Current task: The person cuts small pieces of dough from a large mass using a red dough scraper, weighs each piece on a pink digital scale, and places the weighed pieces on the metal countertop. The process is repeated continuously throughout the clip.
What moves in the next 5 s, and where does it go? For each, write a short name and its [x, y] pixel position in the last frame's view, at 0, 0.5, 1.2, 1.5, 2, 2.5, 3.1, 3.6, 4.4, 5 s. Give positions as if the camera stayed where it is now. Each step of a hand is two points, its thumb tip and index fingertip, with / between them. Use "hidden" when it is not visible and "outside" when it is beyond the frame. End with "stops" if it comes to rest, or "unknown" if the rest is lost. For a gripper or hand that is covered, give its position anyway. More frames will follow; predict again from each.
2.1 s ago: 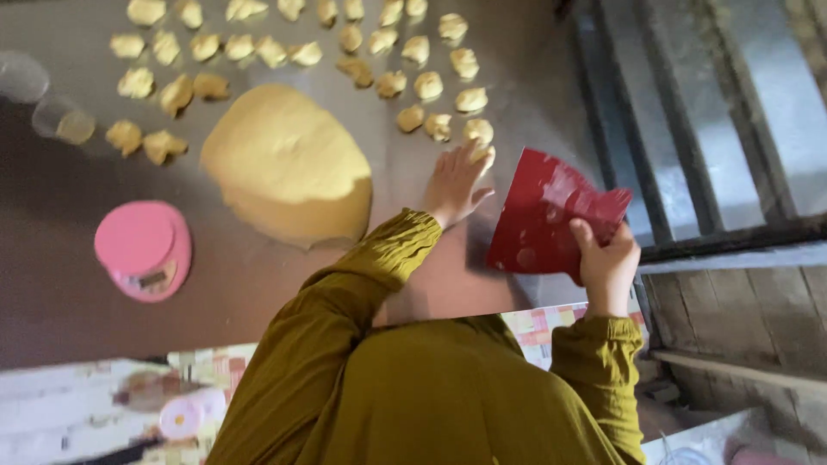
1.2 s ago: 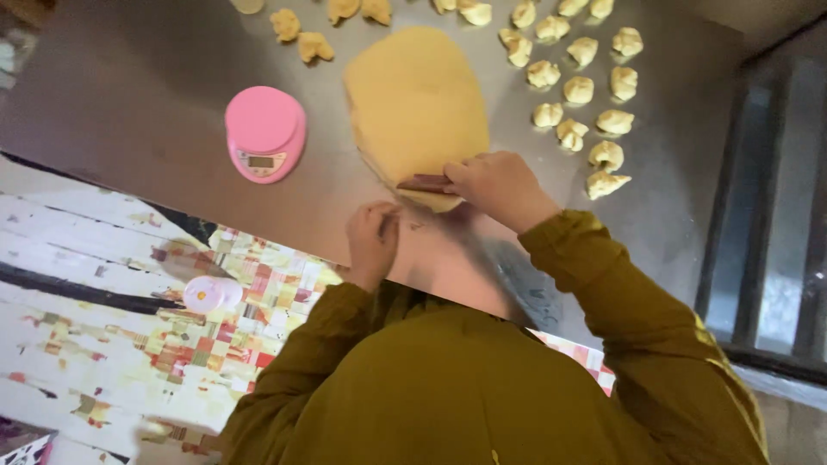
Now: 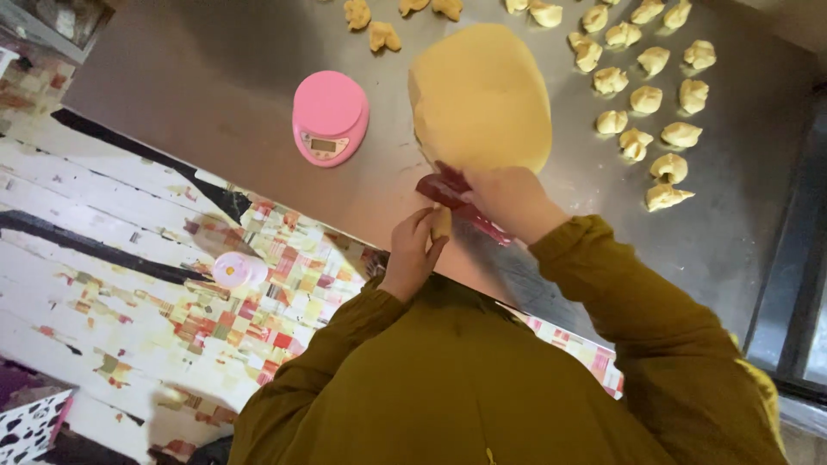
red dough scraper: [459, 205] [407, 170] [483, 184] [483, 204] [470, 204] [425, 172] [430, 158] [453, 176] [748, 309] [524, 176]
small dough piece: [441, 223] [344, 133] [326, 105] [326, 105] [326, 105] [332, 107] [331, 106] [460, 159] [661, 242] [658, 237]
left hand: [446, 234]/[437, 217] [348, 138]/[342, 131] [295, 118]/[295, 98] [423, 204]/[429, 186] [445, 214]/[439, 202] [351, 123]/[338, 90] [296, 90]/[288, 70] [352, 107]/[356, 104] [644, 253]/[671, 239] [473, 231]/[477, 225]
right hand: [463, 194]/[476, 184] [418, 164]/[442, 164] [501, 187]/[528, 169] [497, 198]/[516, 193] [479, 188]/[499, 178] [441, 167]/[461, 165] [445, 156]/[466, 161] [466, 178]/[488, 188] [775, 337]/[785, 352] [559, 177]/[564, 176]

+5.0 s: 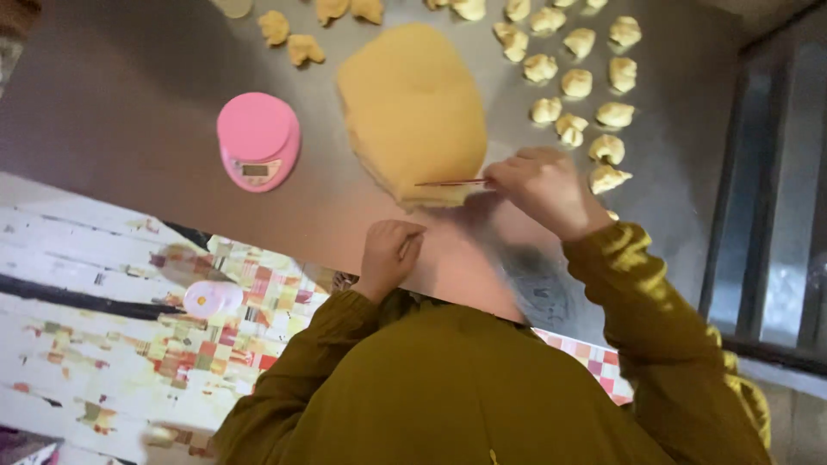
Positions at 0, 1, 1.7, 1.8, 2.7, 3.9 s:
red dough scraper: [455, 183] [472, 210] [377, 211] [366, 194] hidden [428, 229]
small dough piece: hidden [412, 222] [333, 206] [296, 188] [261, 136] [242, 133]
left hand: [422, 240]/[425, 233] [421, 251]/[414, 239] [340, 215]/[337, 205] [303, 196]/[300, 186] [261, 139]/[261, 118] [374, 234]/[376, 219]
right hand: [489, 181]/[493, 179] [478, 206]/[497, 180] [378, 196]/[405, 188] [368, 183]/[401, 176] unknown

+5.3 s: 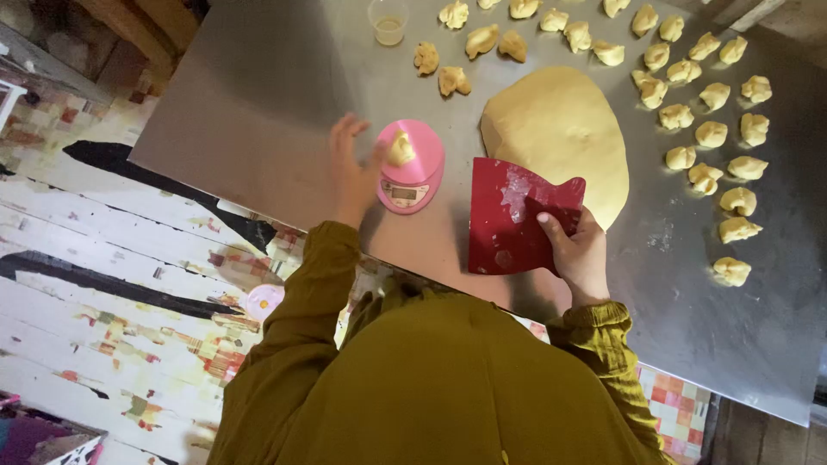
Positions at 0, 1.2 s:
red dough scraper: [519, 217] [766, 345]
small dough piece: [401, 150] [708, 225]
left hand: [386, 142]/[367, 126] [694, 220]/[713, 218]
right hand: [541, 212]/[555, 214] [805, 370]/[804, 377]

